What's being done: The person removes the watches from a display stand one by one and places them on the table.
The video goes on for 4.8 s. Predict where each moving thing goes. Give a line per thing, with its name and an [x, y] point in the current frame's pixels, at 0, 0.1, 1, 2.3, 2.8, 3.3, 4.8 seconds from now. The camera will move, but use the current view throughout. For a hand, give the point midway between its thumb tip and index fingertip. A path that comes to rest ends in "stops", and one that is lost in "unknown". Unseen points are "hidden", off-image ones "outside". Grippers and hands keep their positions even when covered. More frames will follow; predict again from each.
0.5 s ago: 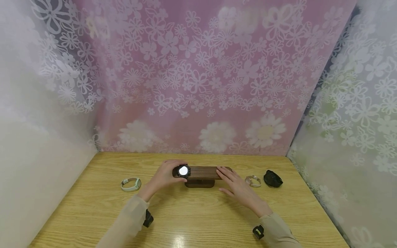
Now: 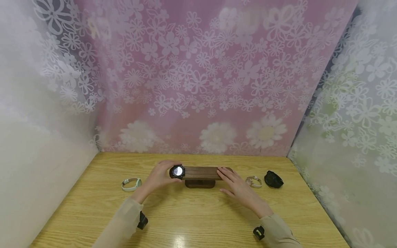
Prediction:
black round-faced watch: [178, 172] [177, 172] [163, 172] [122, 166] [111, 172] [110, 180] [110, 184]
left hand: [186, 172] [185, 172] [171, 172] [131, 165] [120, 172] [118, 180] [121, 182]

